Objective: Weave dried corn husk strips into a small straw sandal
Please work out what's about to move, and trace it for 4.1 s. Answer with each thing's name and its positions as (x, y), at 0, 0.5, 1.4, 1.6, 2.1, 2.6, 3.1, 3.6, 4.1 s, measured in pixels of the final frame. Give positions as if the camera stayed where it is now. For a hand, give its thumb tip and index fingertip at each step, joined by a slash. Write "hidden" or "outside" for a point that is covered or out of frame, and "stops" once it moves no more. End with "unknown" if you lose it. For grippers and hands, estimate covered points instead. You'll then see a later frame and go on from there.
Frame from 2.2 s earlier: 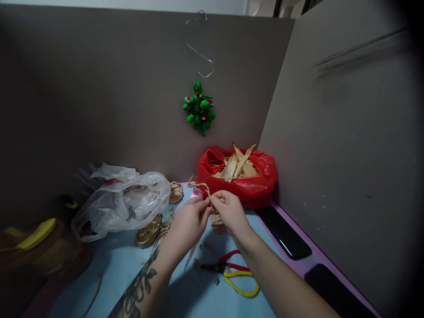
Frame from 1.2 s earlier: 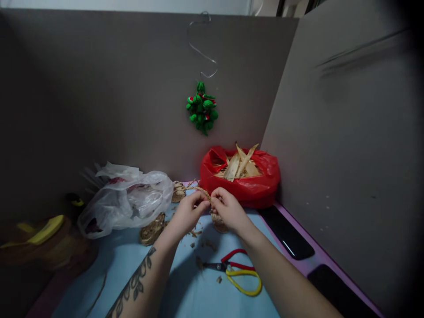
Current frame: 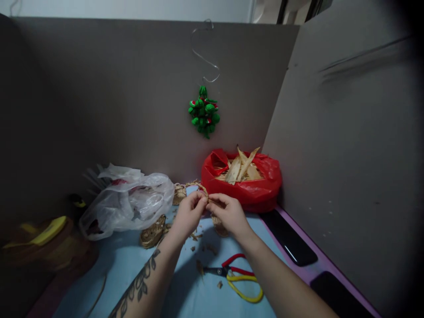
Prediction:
braided corn husk cord: (205, 193) (209, 195) (207, 195) (207, 196) (204, 193) (194, 188) (208, 190) (209, 191) (215, 188)
left hand: (208, 197)/(206, 204) (207, 203)/(209, 206) (210, 202)/(211, 205) (209, 203)/(209, 209) (205, 199)/(204, 204) (200, 193)/(197, 198) (207, 199)/(207, 206) (210, 201)/(213, 207) (213, 212)/(218, 200)
right hand: (207, 203)/(205, 198) (213, 200)/(212, 204) (209, 200)/(211, 203) (211, 200)/(212, 204) (211, 198)/(211, 199) (201, 212)/(196, 201) (210, 201)/(211, 205) (215, 199)/(213, 203) (214, 196)/(217, 200)

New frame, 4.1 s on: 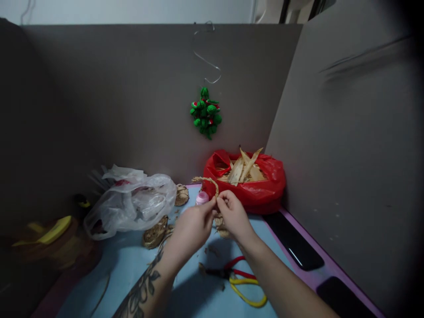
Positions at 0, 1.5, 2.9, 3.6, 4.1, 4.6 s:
braided corn husk cord: (217, 189) (199, 187) (211, 193) (216, 190) (211, 197) (207, 193)
left hand: (215, 213)/(220, 201) (204, 195)/(203, 199) (212, 203)/(213, 202) (210, 202)/(216, 196) (212, 207)/(213, 212) (208, 201)/(208, 207)
right hand: (216, 197)/(219, 201) (208, 207)/(201, 200) (217, 199)/(216, 203) (215, 197)/(220, 199) (214, 203)/(216, 205) (214, 202)/(214, 203)

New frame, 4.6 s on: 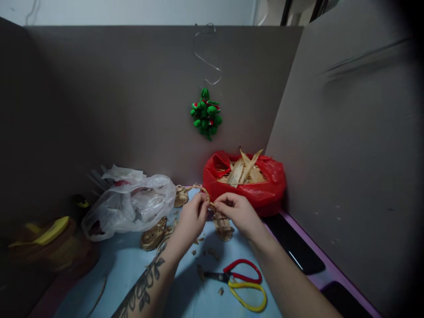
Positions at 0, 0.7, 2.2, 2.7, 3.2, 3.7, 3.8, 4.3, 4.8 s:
braided corn husk cord: (207, 195) (207, 193) (221, 189) (210, 201) (210, 200) (198, 194) (195, 192) (205, 195) (210, 199)
left hand: (208, 204)/(207, 209) (208, 201)/(208, 208) (217, 211)/(221, 201) (214, 210)/(214, 214) (213, 205)/(211, 213) (205, 199)/(201, 206) (204, 197)/(200, 205) (208, 203)/(209, 209) (212, 207)/(213, 214)
right hand: (213, 205)/(214, 206) (210, 204)/(210, 200) (221, 197)/(225, 201) (215, 206)/(217, 209) (214, 205)/(217, 208) (207, 212)/(201, 215) (207, 213)/(201, 214) (210, 209)/(208, 204) (216, 206)/(216, 208)

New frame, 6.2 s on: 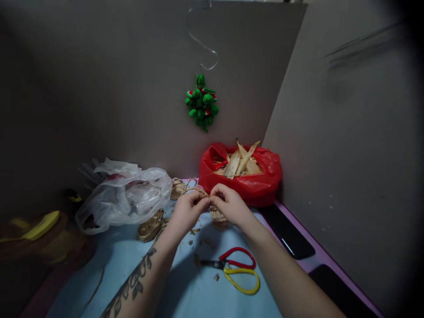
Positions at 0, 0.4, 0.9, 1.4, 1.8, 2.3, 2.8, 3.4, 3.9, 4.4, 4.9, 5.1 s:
braided corn husk cord: (203, 194) (191, 184) (165, 175) (155, 175) (165, 178) (186, 186) (181, 181) (165, 175) (195, 188) (203, 192) stops
flat woven husk sandal sole: (219, 218) (219, 218) (217, 223) (215, 184) (231, 173) (223, 184) (224, 185) (219, 228) stops
left hand: (209, 201)/(207, 208) (195, 189)/(194, 196) (174, 181)/(173, 189) (165, 175)/(166, 181) (172, 178)/(173, 182) (193, 187)/(196, 191) (187, 184)/(188, 190) (172, 178)/(173, 182) (204, 196)/(201, 205) (207, 198)/(205, 205) (210, 200)/(207, 210) (209, 201)/(206, 208)
right hand: (211, 199)/(213, 199) (219, 197)/(216, 198) (221, 209)/(219, 211) (231, 186)/(230, 187) (241, 176)/(244, 177) (238, 178)/(239, 179) (235, 181)/(237, 183) (224, 202)/(220, 203) (223, 187)/(219, 192) (210, 203)/(210, 203) (213, 204)/(214, 207) (212, 205)/(212, 208)

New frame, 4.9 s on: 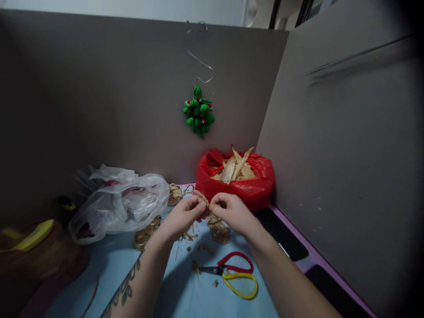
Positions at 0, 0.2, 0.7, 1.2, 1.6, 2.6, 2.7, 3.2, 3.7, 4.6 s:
braided corn husk cord: (203, 198) (202, 197) (199, 196) (194, 195) (202, 195) (211, 191) (213, 191) (203, 197) (203, 197) (200, 192)
left hand: (209, 203)/(206, 213) (208, 204)/(204, 212) (204, 201)/(201, 209) (202, 199)/(198, 205) (206, 200)/(205, 207) (212, 210)/(218, 204) (216, 216)/(221, 201) (207, 204)/(210, 207) (207, 202)/(205, 211) (204, 196)/(201, 206)
right hand: (211, 208)/(213, 211) (210, 209)/(211, 212) (212, 208)/(213, 208) (200, 217)/(196, 216) (206, 203)/(205, 202) (213, 196)/(215, 202) (214, 195)/(217, 200) (207, 200)/(210, 204) (210, 201)/(209, 205) (213, 194)/(216, 188)

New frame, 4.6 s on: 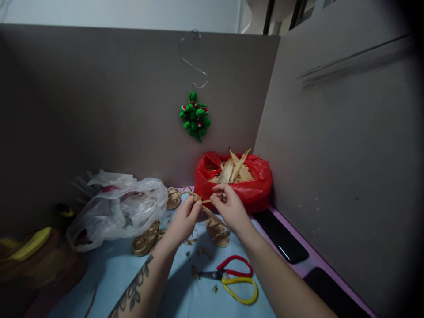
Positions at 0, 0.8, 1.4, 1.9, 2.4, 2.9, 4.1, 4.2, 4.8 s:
braided corn husk cord: (197, 197) (182, 192) (179, 192) (198, 208) (160, 245) (153, 252) (165, 252) (166, 253) (177, 266)
red and yellow handled scissors: (227, 278) (227, 278) (227, 278) (227, 278) (227, 284) (209, 312) (227, 286) (224, 289) (224, 289)
long dried corn husk strip: (239, 165) (237, 166) (228, 167) (208, 219) (147, 257) (138, 260) (184, 267) (185, 268) (209, 278)
left hand: (201, 201)/(199, 211) (189, 194)/(189, 204) (190, 197)/(192, 209) (206, 215)/(206, 225) (153, 252)/(160, 257) (154, 260)/(158, 259) (173, 261)/(178, 264) (175, 262)/(180, 265) (193, 270)/(198, 276)
right hand: (210, 199)/(213, 192) (243, 169)/(242, 172) (229, 185)/(235, 183) (220, 238)/(222, 236) (240, 290)/(241, 282) (229, 312)/outside (229, 276)/(226, 267) (227, 280)/(224, 268) (227, 282)/(224, 279)

